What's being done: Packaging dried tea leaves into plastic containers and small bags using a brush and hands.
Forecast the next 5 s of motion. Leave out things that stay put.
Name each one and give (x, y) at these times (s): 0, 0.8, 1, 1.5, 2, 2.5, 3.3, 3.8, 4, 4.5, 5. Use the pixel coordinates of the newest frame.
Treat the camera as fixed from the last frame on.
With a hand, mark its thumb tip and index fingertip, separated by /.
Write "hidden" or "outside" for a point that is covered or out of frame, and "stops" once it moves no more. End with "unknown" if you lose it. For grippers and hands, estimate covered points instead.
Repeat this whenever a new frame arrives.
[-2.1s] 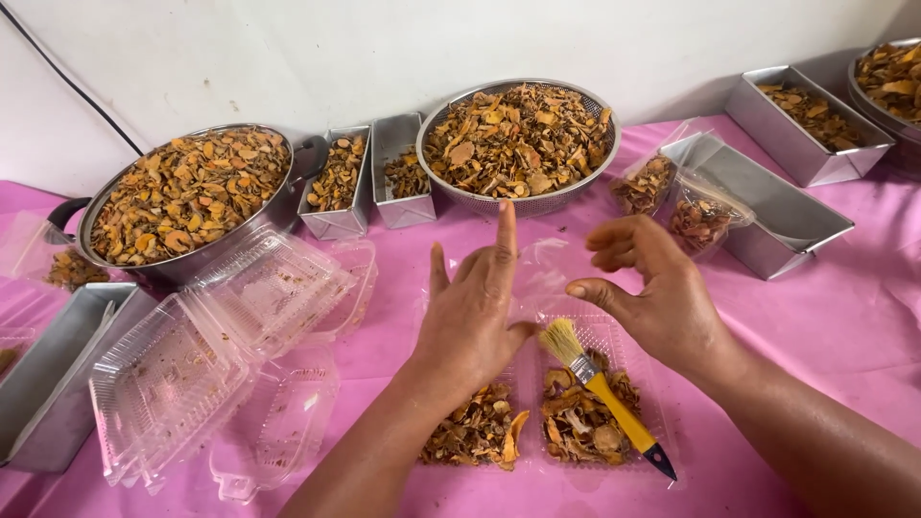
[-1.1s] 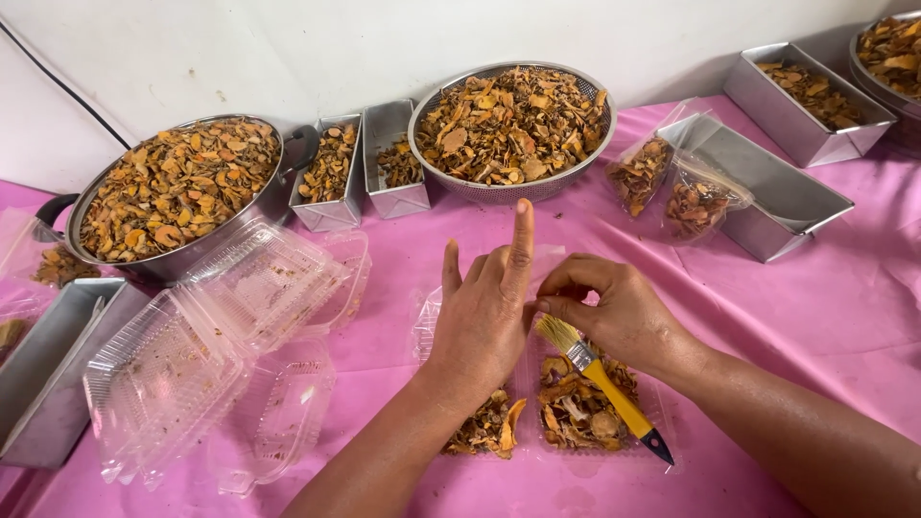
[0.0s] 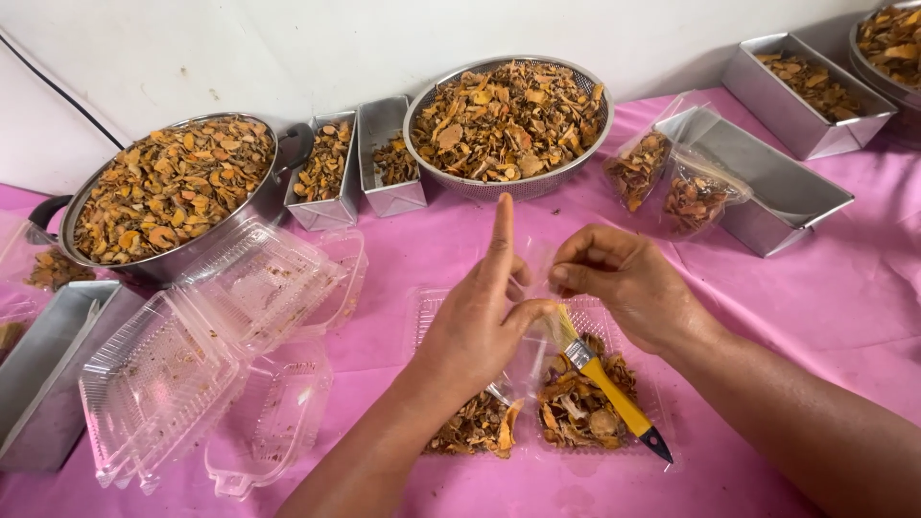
small clear plastic bag: (534, 295) (544, 279) (531, 284) (525, 307) (533, 292) (540, 297) (477, 290) (512, 320) (501, 323) (494, 332) (507, 341)
open clear clamshell container with dried slices: (528, 377) (528, 377) (528, 377) (528, 377) (528, 377) (528, 377) (571, 365) (610, 357) stops
handful of dried orange-brown slices: (478, 423) (478, 423) (478, 423) (478, 423) (478, 423) (478, 423) (478, 423) (478, 423) (528, 414) (490, 396) (481, 349)
left hand: (550, 311)/(501, 201) (518, 282)/(516, 279) (514, 280)/(505, 278) (523, 302)/(506, 303) (559, 384)/(523, 226) (540, 371)/(527, 227) (489, 356)/(449, 195) (514, 380)/(495, 234) (504, 385)/(469, 244) (502, 411)/(461, 263) (517, 415)/(475, 265)
right hand: (554, 273)/(556, 264) (577, 254)/(582, 236) (571, 255)/(572, 254) (579, 311)/(579, 306) (573, 280)/(525, 243) (561, 312)/(509, 281) (587, 413)/(558, 395) (601, 429)/(545, 401) (593, 403)/(540, 396) (583, 375)/(534, 351) (571, 331)/(537, 306)

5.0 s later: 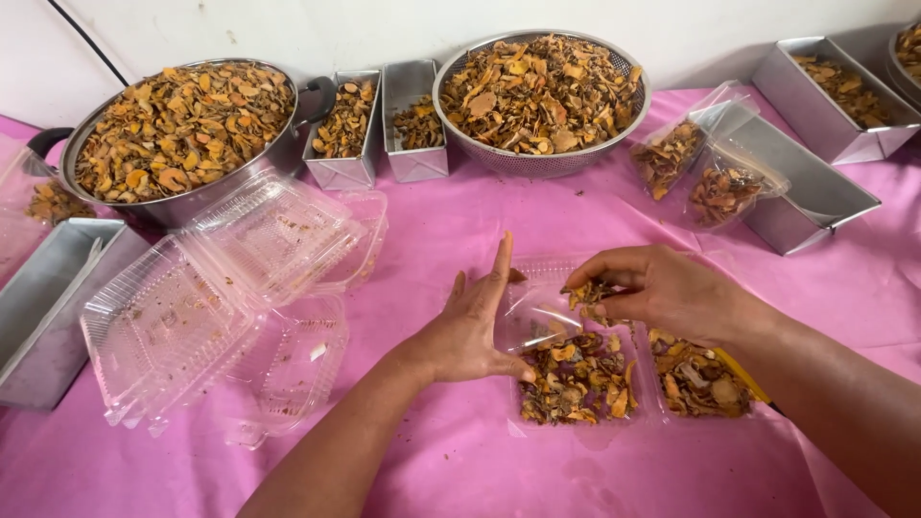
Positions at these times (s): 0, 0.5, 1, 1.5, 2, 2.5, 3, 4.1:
small clear plastic bag: (532, 317) (528, 309) (526, 313) (531, 318) (539, 332) (536, 332) (537, 330) (484, 275)
handful of dried orange-brown slices: (590, 296) (565, 290) (545, 317) (556, 320) (575, 310) (560, 329) (567, 338) hidden
left hand: (537, 390)/(506, 238) (546, 367)/(504, 234) (552, 373)/(506, 238) (555, 372)/(513, 245) (568, 389)/(518, 248) (512, 366)/(508, 251) (566, 388)/(520, 261) (545, 321)/(434, 212)
right hand: (599, 311)/(565, 284) (563, 308)/(556, 269) (563, 307)/(536, 293) (570, 318)/(560, 297) (554, 322)/(560, 285) (546, 362)/(554, 337) (559, 354)/(543, 334) (497, 267)/(497, 274)

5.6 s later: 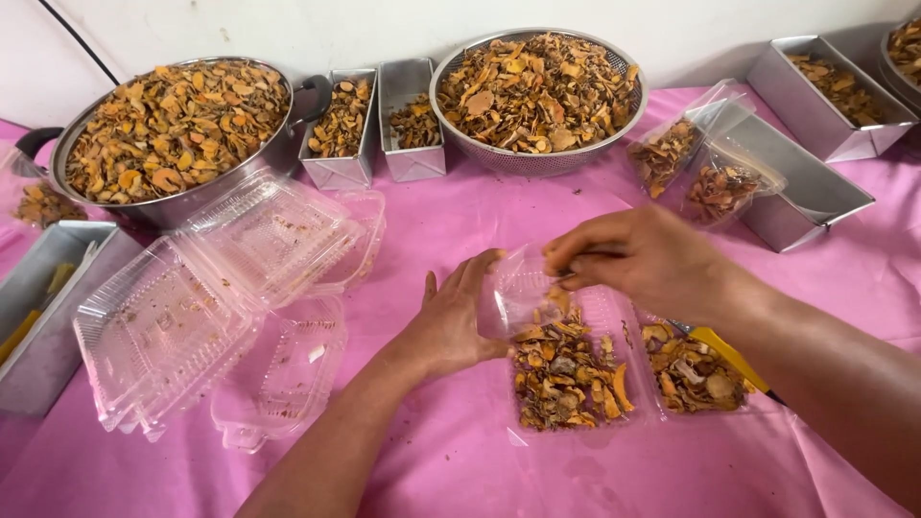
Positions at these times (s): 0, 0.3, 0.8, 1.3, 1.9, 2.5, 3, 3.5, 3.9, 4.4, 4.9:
small clear plastic bag: (521, 292) (519, 293) (504, 293) (511, 287) (515, 290) (516, 297) (486, 257) (499, 281) (504, 283) (509, 289) (513, 292)
handful of dried orange-brown slices: (561, 360) (561, 360) (550, 370) (561, 346) (568, 277) (499, 320) (476, 286) (483, 303) (485, 306) (483, 313) (488, 314)
left hand: (514, 357)/(501, 253) (524, 360)/(499, 259) (523, 337)/(485, 240) (510, 349)/(493, 247) (522, 352)/(500, 252) (533, 355)/(506, 255) (513, 303)/(458, 208) (522, 327)/(479, 223) (517, 336)/(496, 245) (525, 345)/(497, 238) (527, 346)/(507, 246)
right hand: (577, 272)/(549, 268) (563, 253)/(536, 263) (552, 390)/(527, 357) (566, 356)/(543, 335) (583, 285)/(553, 264) (541, 272)/(517, 262) (568, 336)/(555, 292) (560, 373)/(527, 353) (585, 331)/(550, 317) (613, 327)/(577, 314) (555, 269)/(533, 267)

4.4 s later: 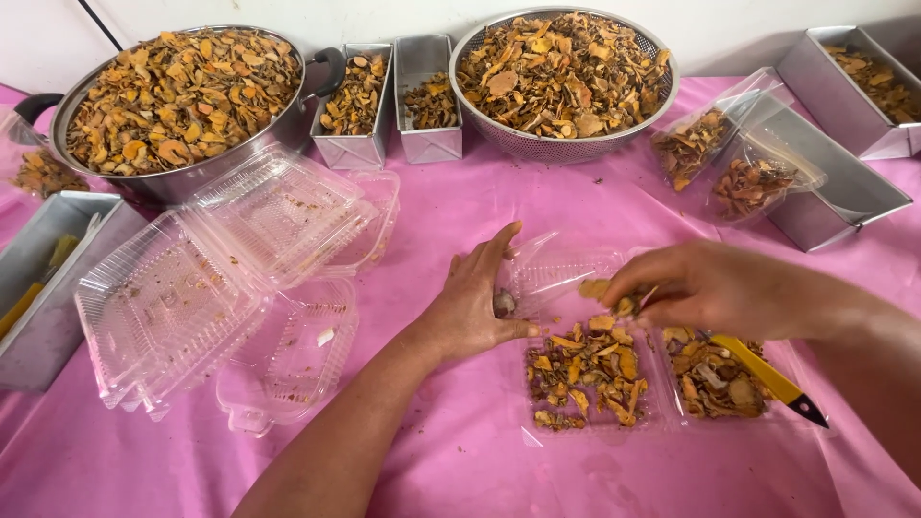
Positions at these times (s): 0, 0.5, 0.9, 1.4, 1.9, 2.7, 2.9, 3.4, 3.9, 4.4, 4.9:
left hand: (543, 337)/(519, 225) (545, 339)/(529, 234) (547, 329)/(523, 226) (549, 344)/(507, 218) (553, 351)/(499, 202) (543, 337)/(498, 200) (540, 339)/(497, 206) stops
right hand: (640, 323)/(600, 308) (581, 261)/(557, 257) (555, 251)/(529, 241) (554, 278)/(507, 267) (535, 289)/(500, 283) (613, 371)/(578, 348) (601, 364)/(585, 353) (633, 316)/(617, 310) (592, 227)/(580, 215) (576, 264)/(567, 250) (566, 277)/(549, 238)

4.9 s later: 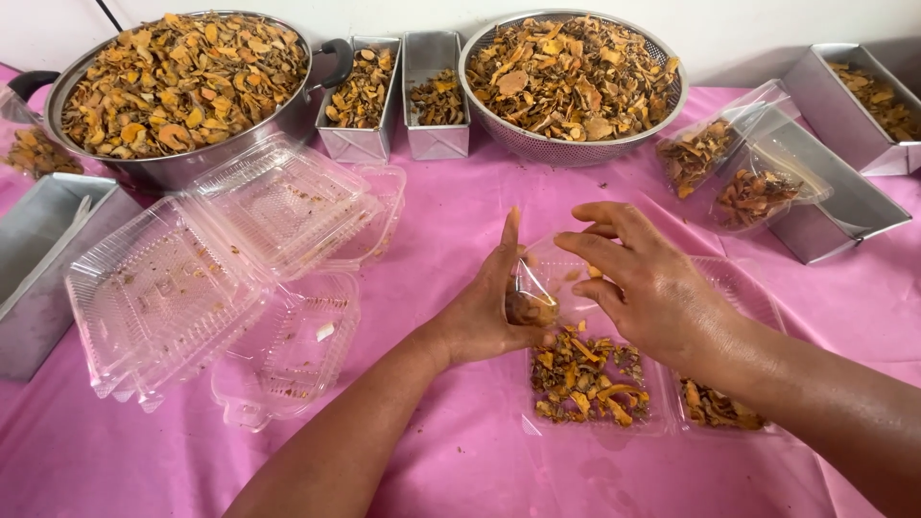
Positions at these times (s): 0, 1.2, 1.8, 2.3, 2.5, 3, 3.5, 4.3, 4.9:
small clear plastic bag: (538, 288) (546, 275) (532, 291) (540, 294) (535, 284) (546, 267) (548, 257) (516, 257) (513, 253)
handful of dried orange-brown slices: (527, 305) (533, 288) (512, 293) (522, 298) (527, 290) hidden hidden (507, 272) (506, 269)
left hand: (551, 339)/(506, 209) (556, 344)/(489, 200) (532, 326)/(484, 205) (553, 341)/(497, 205) (554, 337)/(508, 211) (551, 295)/(555, 287) (569, 340)/(574, 240) (524, 299)/(495, 213) (528, 288)/(497, 209)
right hand: (575, 281)/(560, 241) (585, 213)/(578, 201) (593, 384)/(579, 352) (575, 337)/(564, 255) (569, 296)/(564, 238) (577, 228)/(551, 238) (580, 231)/(556, 246) (630, 328)/(624, 316) (607, 390)/(539, 370)

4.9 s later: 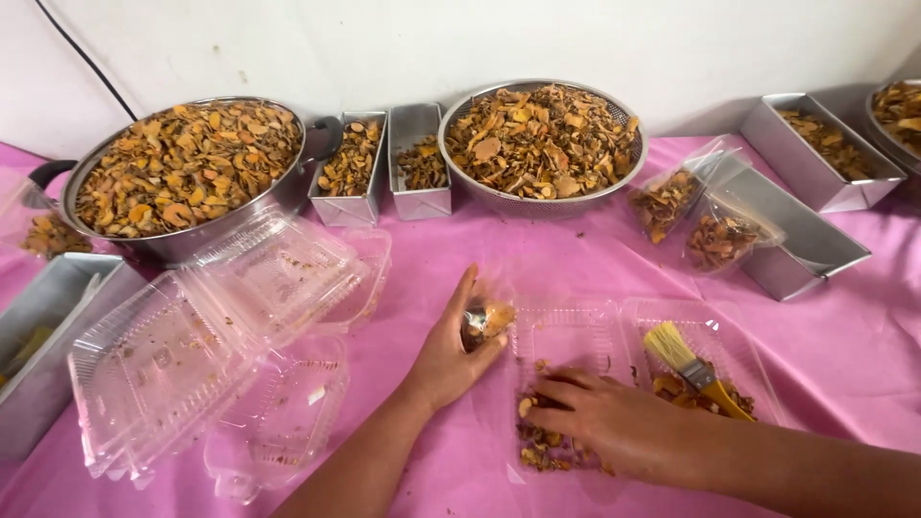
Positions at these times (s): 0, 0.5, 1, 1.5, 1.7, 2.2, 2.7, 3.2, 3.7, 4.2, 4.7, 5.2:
small clear plastic bag: (491, 305) (492, 304) (495, 311) (499, 304) (504, 310) (499, 302) (500, 297) (502, 295) (504, 300) (506, 293) stops
handful of dried orange-brown slices: (485, 321) (486, 322) (491, 326) (492, 319) (497, 325) (492, 315) (493, 312) (493, 312) (498, 315) (498, 310) stops
right hand: (593, 437)/(524, 418) (585, 381)/(568, 373) (530, 292)/(515, 285) (533, 300)/(526, 283) (524, 303)/(531, 301) (600, 399)/(581, 371) (575, 403)/(533, 383) (611, 341)/(578, 319) (543, 259)/(513, 250) (551, 249)/(541, 234) (657, 385)/(635, 390) (653, 386)/(647, 402)

